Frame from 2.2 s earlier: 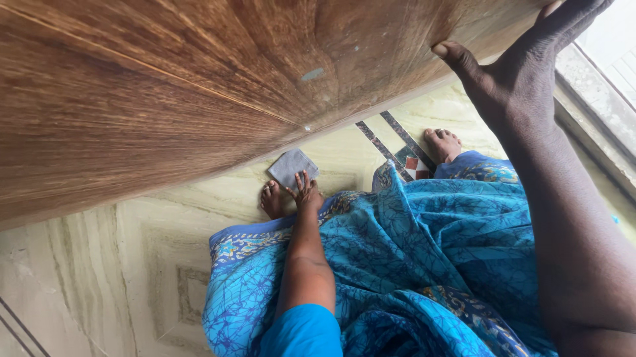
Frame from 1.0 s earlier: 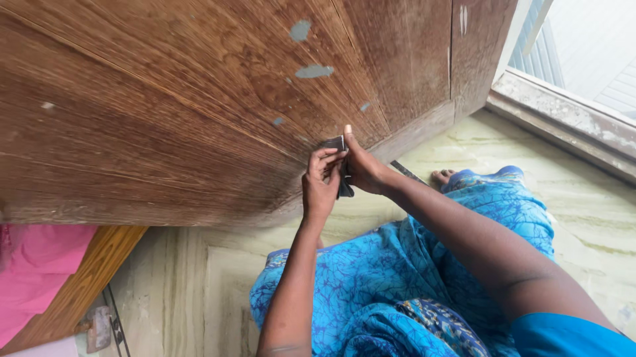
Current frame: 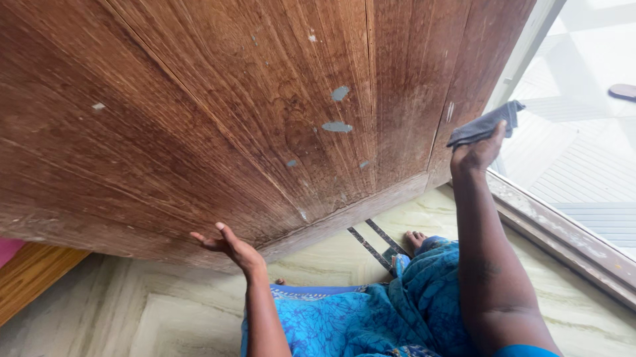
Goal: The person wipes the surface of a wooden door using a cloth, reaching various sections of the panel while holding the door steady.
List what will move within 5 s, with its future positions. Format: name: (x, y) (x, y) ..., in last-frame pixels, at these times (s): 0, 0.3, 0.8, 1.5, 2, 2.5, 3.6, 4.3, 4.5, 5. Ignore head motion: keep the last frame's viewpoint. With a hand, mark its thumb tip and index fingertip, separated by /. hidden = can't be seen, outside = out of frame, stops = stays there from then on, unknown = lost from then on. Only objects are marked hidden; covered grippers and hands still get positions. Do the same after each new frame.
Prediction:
grey folded cloth: (485, 125) (455, 83) (274, 164) (214, 212) (181, 213) (206, 149) (333, 114) (394, 24) (398, 102) (426, 135)
left hand: (218, 227)/(192, 236) (199, 229)/(185, 229) (184, 232)/(178, 219) (164, 257)/(175, 234) (159, 266)/(164, 243) (180, 239)/(179, 216) (215, 205)/(188, 207) (224, 201)/(191, 206) (225, 201)/(191, 206) (236, 203)/(198, 206)
right hand: (506, 124)/(496, 113) (423, 107)/(444, 83) (282, 192)/(253, 178) (230, 227)/(205, 222) (216, 229)/(180, 231) (230, 177)/(198, 179) (331, 149)/(305, 136) (356, 72)/(365, 33) (360, 130)/(377, 99) (402, 139)/(426, 128)

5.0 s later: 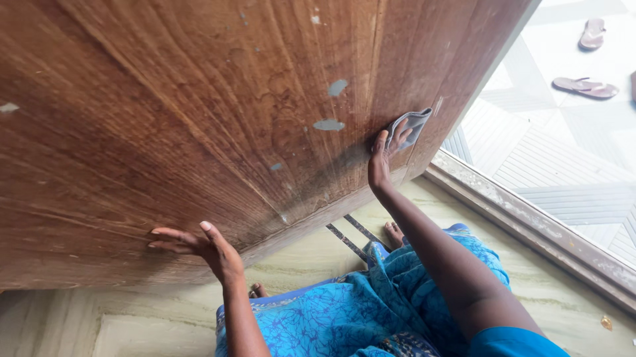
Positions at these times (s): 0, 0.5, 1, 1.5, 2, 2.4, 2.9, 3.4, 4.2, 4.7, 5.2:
grey folded cloth: (406, 130) (435, 122) (296, 165) (270, 53) outside (354, 144) outside (338, 75) (277, 172) outside (310, 139)
left hand: (203, 225)/(153, 231) (223, 219)/(169, 224) (335, 212)/(317, 176) (324, 98)/(305, 45) (417, 5)/outside (360, 164)/(384, 142) (430, 0)/outside unknown
right hand: (383, 136)/(405, 121) (455, 102)/(445, 102) (304, 210)/(287, 173) (358, 145)/(393, 107) (426, 114)/(423, 109) (415, 126)/(412, 114) (425, 124)/(419, 114) (471, 133)/(455, 133) (394, 117)/(413, 119) (384, 118)/(415, 116) (386, 120)/(415, 120)

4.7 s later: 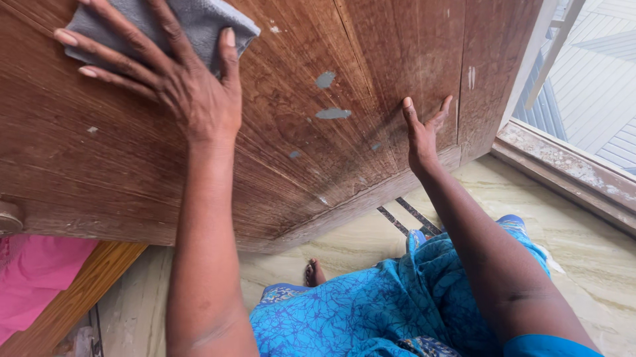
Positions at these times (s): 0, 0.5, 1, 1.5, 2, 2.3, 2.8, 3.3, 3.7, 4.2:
grey folded cloth: (164, 30) (330, 132) (243, 181) (99, 80) (312, 177) (276, 193) outside (111, 222) (237, 212) (297, 180)
left hand: (235, 45)/(160, 8) (353, 149)/(345, 127) (266, 185)/(245, 168) (142, 74)/(59, 60) (331, 184)/(314, 166) (291, 196)/(267, 186) (34, 130)/outside (116, 219)/(90, 237) (224, 215)/(228, 217) (314, 189)/(285, 177)
right hand: (407, 103)/(452, 96) (406, 106)/(452, 100) (401, 105)/(447, 99) (410, 100)/(456, 95) (410, 100)/(456, 97) (406, 97)/(454, 92) (409, 93)/(450, 82) (406, 98)/(445, 83) (413, 93)/(456, 81) (325, 176)/(319, 170)

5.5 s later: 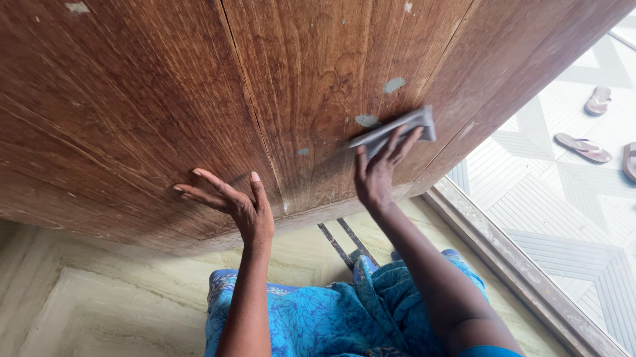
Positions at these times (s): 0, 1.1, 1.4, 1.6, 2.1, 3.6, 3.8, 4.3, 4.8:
grey folded cloth: (395, 132) (435, 101) (294, 166) (349, 116) (505, 108) (218, 181) (310, 171) (140, 191) (148, 211)
left hand: (255, 173)/(195, 170) (256, 174)/(196, 169) (257, 177)/(199, 170) (258, 176)/(197, 171) (259, 174)/(198, 170) (253, 180)/(196, 176) (335, 198)/(325, 164) (174, 189)/(108, 196) (139, 209)/(124, 223)
right hand: (362, 150)/(402, 130) (393, 126)/(432, 102) (293, 198)/(280, 172) (331, 154)/(335, 123) (496, 106)/(515, 100) (379, 147)/(439, 95) (382, 145)/(441, 95) (392, 140)/(445, 90) (389, 140)/(449, 92)

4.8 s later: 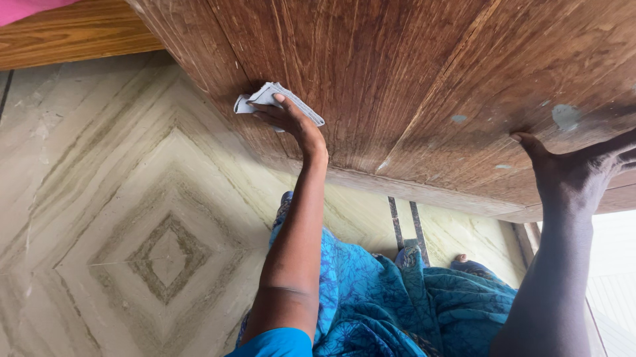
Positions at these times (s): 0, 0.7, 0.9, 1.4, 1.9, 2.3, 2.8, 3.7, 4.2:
grey folded cloth: (277, 105) (357, 113) (410, 125) (440, 127) (446, 128) (524, 115) (570, 135) (594, 134) (621, 192)
left hand: (277, 98)/(252, 106) (391, 118)/(338, 103) (437, 152)/(403, 113) (442, 168)/(437, 129) (443, 162)/(439, 126) (422, 143)/(412, 108) (414, 129)/(387, 93) stops
right hand: (528, 154)/outside (523, 152)/outside (513, 147)/(620, 131) (447, 139)/(445, 117) (446, 151)/(449, 112) (546, 124)/(596, 94) (556, 151)/(585, 126) (586, 138)/(583, 129) outside

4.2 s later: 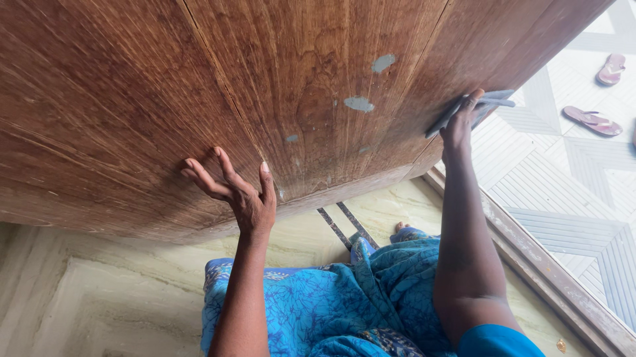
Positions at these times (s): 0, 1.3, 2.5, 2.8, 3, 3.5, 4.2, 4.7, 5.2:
grey folded cloth: (469, 111) (448, 126) (494, 82) (362, 87) (309, 134) (277, 68) (391, 15) outside outside
left hand: (264, 164)/(216, 150) (261, 163)/(214, 149) (260, 167)/(223, 149) (305, 184)/(300, 166) (331, 200)/(314, 163) (338, 100)/(294, 80) (405, 75)/(438, 27) (443, 13)/outside (542, 19)/outside
right hand: (480, 90)/(499, 95) (474, 105)/(463, 107) (480, 84)/(508, 75) (350, 134)/(349, 101) (326, 171)/(300, 148) (375, 136)/(394, 90) (390, 126)/(445, 75) (391, 132)/(453, 98) (395, 130)/(451, 107)

